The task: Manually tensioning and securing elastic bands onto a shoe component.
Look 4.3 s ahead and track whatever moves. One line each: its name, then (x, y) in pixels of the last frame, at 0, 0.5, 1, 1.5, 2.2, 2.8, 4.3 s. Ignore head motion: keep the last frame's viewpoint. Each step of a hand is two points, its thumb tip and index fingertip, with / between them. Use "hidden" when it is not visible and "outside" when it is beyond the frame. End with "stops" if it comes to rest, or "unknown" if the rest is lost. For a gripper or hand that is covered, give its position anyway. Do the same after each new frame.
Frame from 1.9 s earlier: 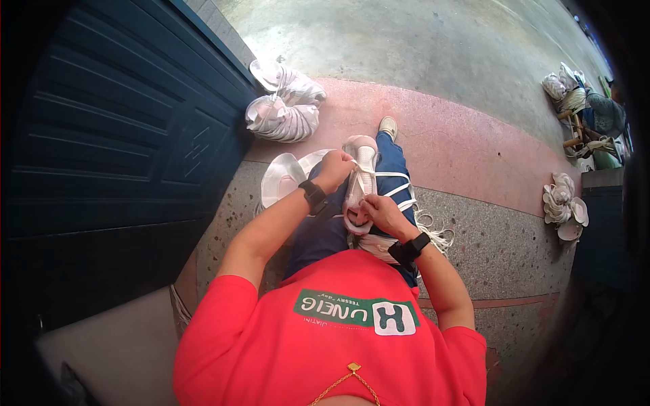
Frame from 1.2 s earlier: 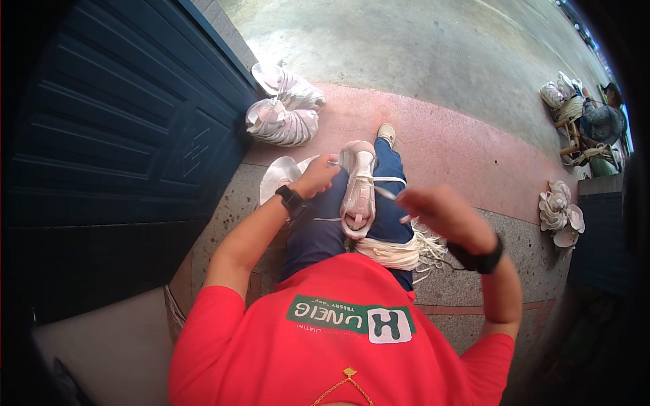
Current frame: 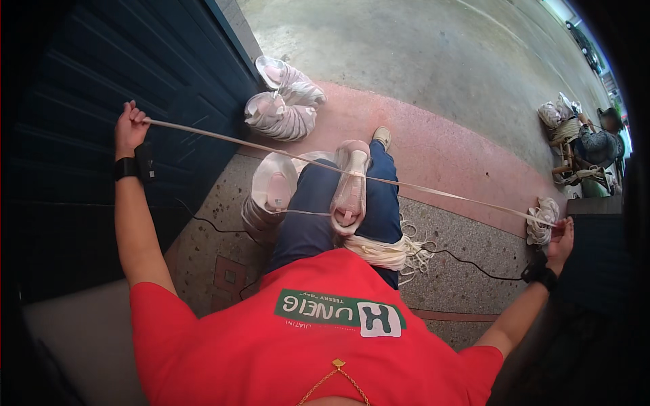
flat white shoelace: (353, 174) (354, 179) (353, 175) (366, 174) (359, 177) (368, 179) (377, 182)
left hand: (131, 98)/(138, 97) (336, 186)/(338, 189) (336, 183)/(333, 185) (347, 179)/(343, 180) (351, 173)/(348, 170) (364, 185)/(362, 170) (363, 177)/(358, 174)
right hand: (567, 218)/(567, 211) (370, 197)/(370, 198) (366, 186)/(367, 186) (370, 184)/(372, 189) (367, 190)/(370, 192) (368, 192)/(369, 191) (600, 231)/(599, 234)

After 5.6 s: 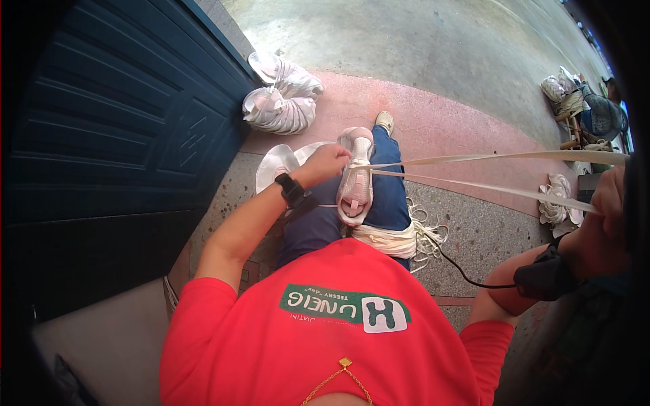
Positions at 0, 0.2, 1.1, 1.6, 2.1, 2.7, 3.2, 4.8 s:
flat white shoelace: (370, 167) (379, 155) (356, 171) (355, 171) (356, 170) stops
left hand: (350, 165)/(354, 160) (381, 189)/(391, 175) (338, 177)/(342, 173) (336, 173)/(333, 173) (337, 175)/(336, 174) (343, 182)/(339, 179) (351, 178)/(351, 177) (353, 181)/(351, 182)

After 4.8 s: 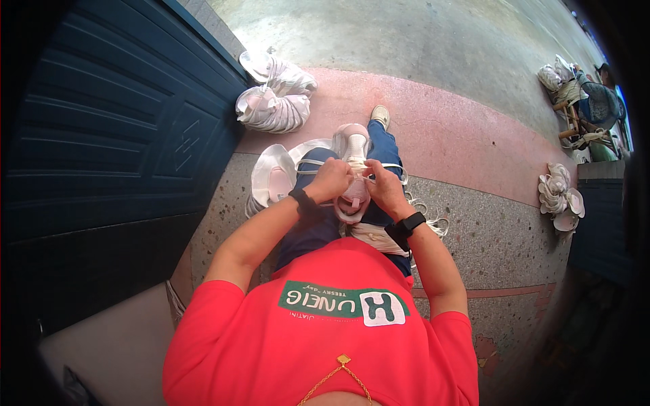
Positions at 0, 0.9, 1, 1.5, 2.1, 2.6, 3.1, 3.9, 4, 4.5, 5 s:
left hand: (350, 178)/(348, 179) (354, 175)/(353, 161) (355, 175)/(355, 159) (375, 165)/(370, 169) (356, 153)/(358, 149) (350, 174)/(349, 157) (275, 191)/(278, 182) (331, 151)/(336, 149) (331, 151)/(335, 148) (337, 174)/(338, 169) (347, 178)/(346, 175)
right hand: (366, 182)/(368, 165) (364, 178)/(363, 165) (364, 173)/(365, 163) (376, 172)/(375, 174) (362, 175)/(362, 175) (358, 175)/(361, 166) (374, 156)/(367, 161) (431, 171)/(429, 155) (476, 180)/(479, 165) (526, 219)/(532, 214) (436, 181)/(435, 179)

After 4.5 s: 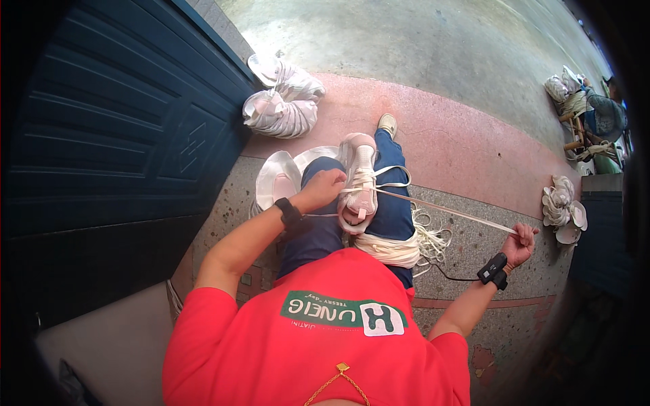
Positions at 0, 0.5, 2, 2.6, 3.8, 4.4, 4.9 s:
left hand: (342, 184)/(343, 179) (351, 188)/(351, 185) (350, 176)/(346, 173) (356, 186)/(352, 183) (342, 207)/(335, 195) (256, 194)/(260, 188) (268, 182)/(270, 173)
right hand: (529, 233)/(536, 229) (441, 194)/(440, 191) (378, 193)/(382, 200) (380, 197)/(381, 200) (386, 176)/(381, 172) (385, 169)/(388, 170) (377, 187)/(378, 193)

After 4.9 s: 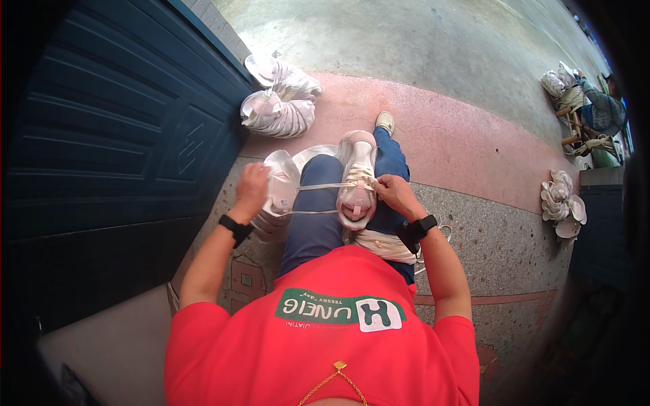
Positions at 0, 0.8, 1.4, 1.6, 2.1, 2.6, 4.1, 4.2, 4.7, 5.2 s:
left hand: (268, 182)/(270, 172) (339, 194)/(338, 186) (339, 192)/(340, 187) (342, 189)/(339, 187) (345, 188)/(341, 188) (346, 190)/(341, 189) (341, 178)/(332, 190) (337, 165)/(329, 183) (305, 176)/(301, 170) (324, 183)/(322, 182)
right hand: (377, 185)/(378, 190) (368, 199)/(376, 195) (370, 187)/(371, 176) (373, 186)/(375, 175) (376, 191)/(370, 182) (370, 190)/(366, 183) (400, 189)/(400, 185) (409, 176)/(408, 168) (416, 196)/(422, 188) (386, 205)/(387, 205)

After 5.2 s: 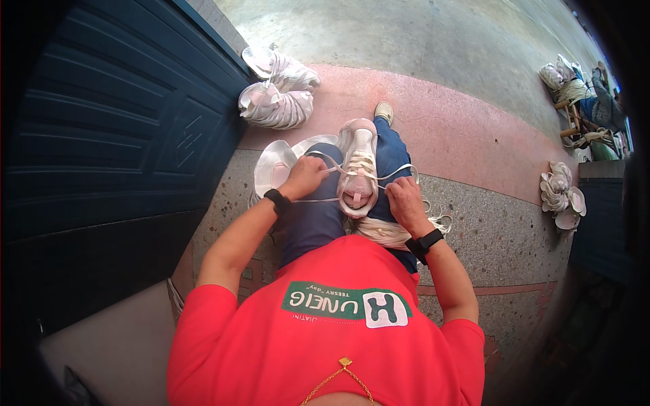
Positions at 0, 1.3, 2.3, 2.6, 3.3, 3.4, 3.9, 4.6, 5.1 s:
flat white shoelace: (360, 166) (360, 166) (361, 166) (363, 165) (362, 166) (363, 165) (361, 164) (362, 164) (372, 154)
left hand: (325, 171)/(323, 170) (333, 171)/(333, 175) (344, 179)/(339, 178) (341, 176)/(340, 172) (336, 168)/(336, 171) (339, 166)/(338, 169) (336, 168)/(336, 169) (338, 165)/(338, 161) (379, 185)/(387, 181)
right hand: (388, 193)/(389, 192) (380, 183)/(380, 182) (376, 182)/(382, 181) (383, 180)/(382, 176) (481, 154)/(475, 148) (517, 157)/(508, 150) (354, 180)/(356, 179) (448, 155)/(436, 158) (460, 117)/(439, 113)

